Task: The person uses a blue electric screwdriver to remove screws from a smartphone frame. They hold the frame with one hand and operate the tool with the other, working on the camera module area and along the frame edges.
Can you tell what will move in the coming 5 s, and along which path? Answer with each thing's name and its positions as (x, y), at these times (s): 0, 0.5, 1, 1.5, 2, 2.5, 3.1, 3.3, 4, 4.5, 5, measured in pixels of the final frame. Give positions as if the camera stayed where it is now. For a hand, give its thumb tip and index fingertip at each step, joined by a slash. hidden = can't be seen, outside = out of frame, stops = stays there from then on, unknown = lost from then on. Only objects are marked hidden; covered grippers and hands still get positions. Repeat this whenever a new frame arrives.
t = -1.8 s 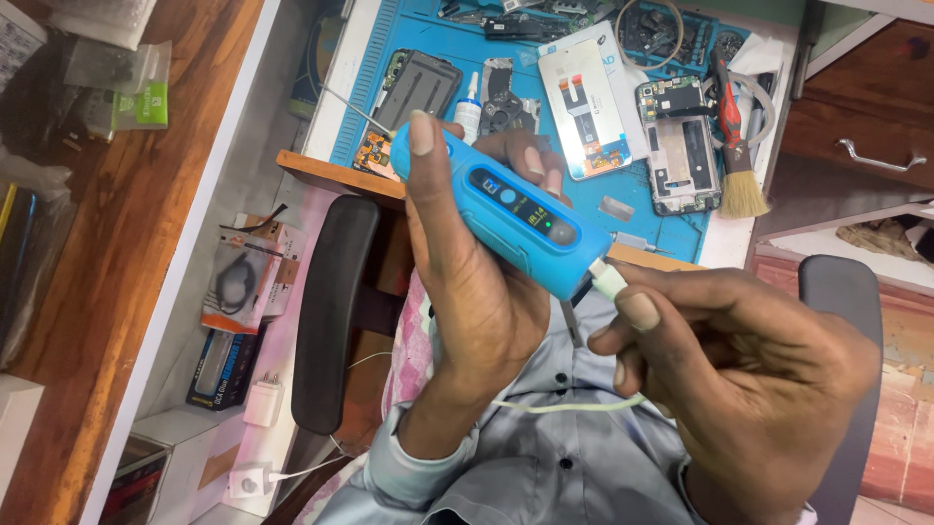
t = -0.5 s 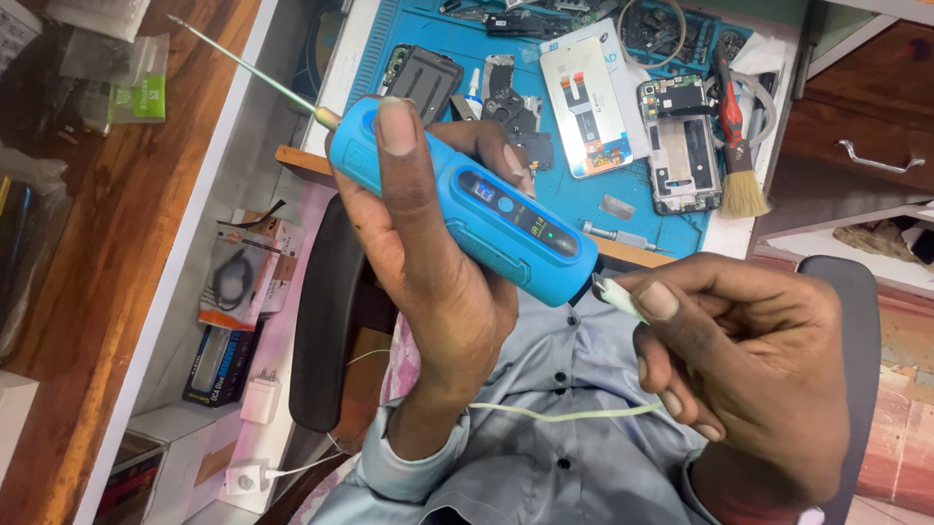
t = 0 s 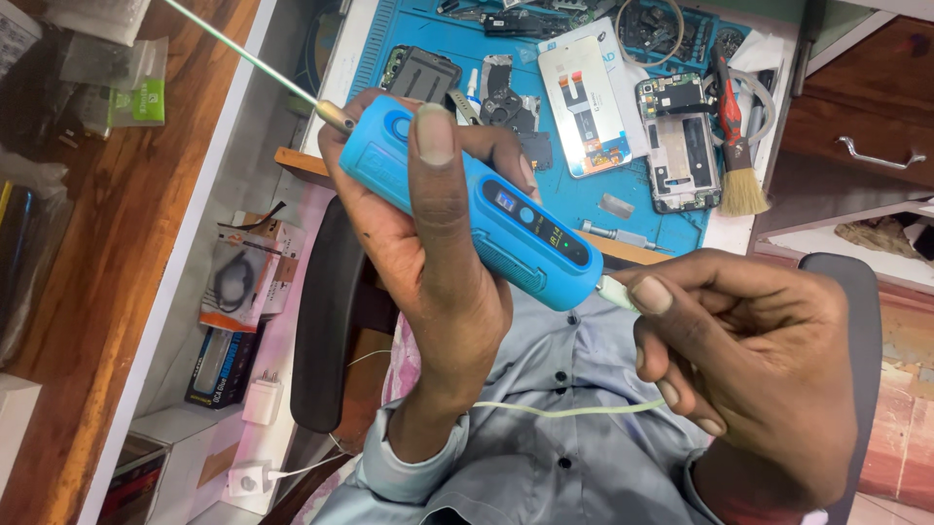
blue electric rotary tool: (471, 201) (475, 198) (470, 204) (468, 212) (468, 229) (472, 233) (473, 231) (466, 230) (483, 221) (463, 168) (516, 198)
white charging cable: (566, 413) (563, 399) (563, 398) (562, 394) (551, 412) (550, 405) (550, 405) (545, 408) (539, 415) (542, 382) (526, 366)
metal tweezers: hidden hidden hidden hidden (505, 101) (515, 105) (500, 102) (500, 100) (502, 102) (505, 300) (559, 314)
left hand: (435, 140)/(421, 122) (445, 125)/(424, 108) (424, 152)/(433, 128) (380, 150)/(425, 129) (355, 207)/(426, 143) (350, 216)/(438, 154) (358, 216)/(431, 146) (365, 214)/(423, 141) (393, 171)/(449, 127) (357, 73)/(425, 62) (436, 119)/(488, 112)
right hand: (644, 284)/(620, 286) (642, 279)/(618, 280) (631, 273)/(603, 271) (638, 277)/(606, 275) (628, 317)/(601, 320) (627, 317)/(592, 305) (624, 322)/(593, 318) (612, 335)/(584, 327) (612, 343)/(579, 338) (648, 327)/(663, 256) (572, 297)/(601, 209)

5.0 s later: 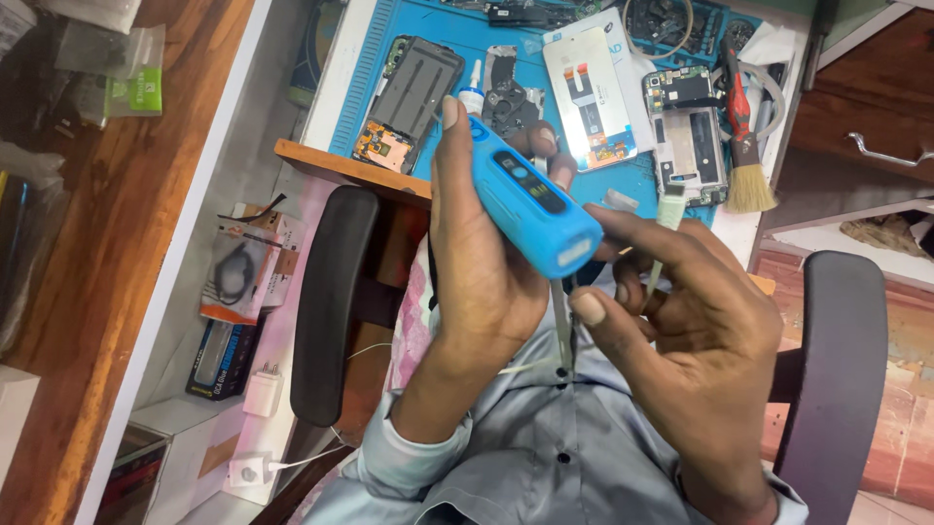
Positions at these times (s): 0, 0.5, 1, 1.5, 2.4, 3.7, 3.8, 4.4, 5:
blue electric rotary tool: (518, 197) (555, 206) (581, 226) (567, 236) (530, 256) (533, 183) (512, 198) (513, 165) (525, 173)
white charging cable: (528, 366) (534, 360) (527, 396) (522, 393) hidden (458, 264) stops
silver precision screwdriver: (624, 233) (624, 233) (624, 233) (624, 233) (624, 233) (624, 233) (624, 233) (571, 222) (563, 45)
metal tweezers: (560, 314) (542, 283) (520, 246) (491, 198) (465, 209) hidden hidden hidden hidden
left hand: (438, 117)/(489, 109) (453, 155)/(515, 87) (531, 186)/(540, 109) (543, 189)/(531, 118) (536, 186)/(534, 144) (493, 153)/(514, 140) (494, 155)/(519, 149) (489, 124)/(527, 126) (501, 135)/(534, 132)
right hand: (573, 296)/(603, 208) (642, 292)/(605, 259) (686, 275)/(586, 290) (658, 276)/(569, 326) (561, 300)/(554, 272) (536, 216)/(536, 168) (560, 186)/(545, 178) (621, 276)/(570, 245) (579, 115)/(639, 67)

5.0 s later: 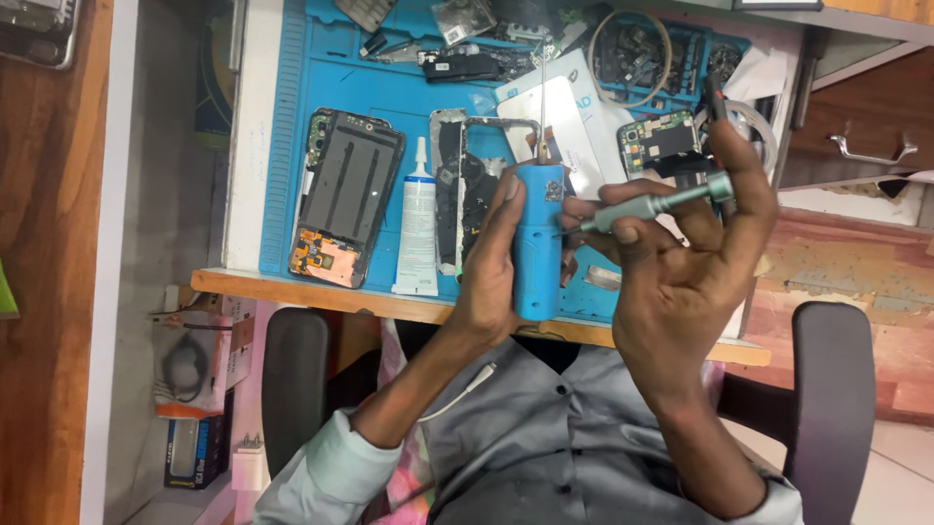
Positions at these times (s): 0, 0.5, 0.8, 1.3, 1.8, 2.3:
silver precision screwdriver: (649, 206) (613, 237) (592, 246) (592, 246) (587, 256) (589, 257)
right hand: (631, 209)/(733, 140) (588, 239)/(652, 206) (604, 245)/(624, 233) (628, 239)/(616, 213) (592, 246)/(612, 240) (568, 257)/(594, 249)

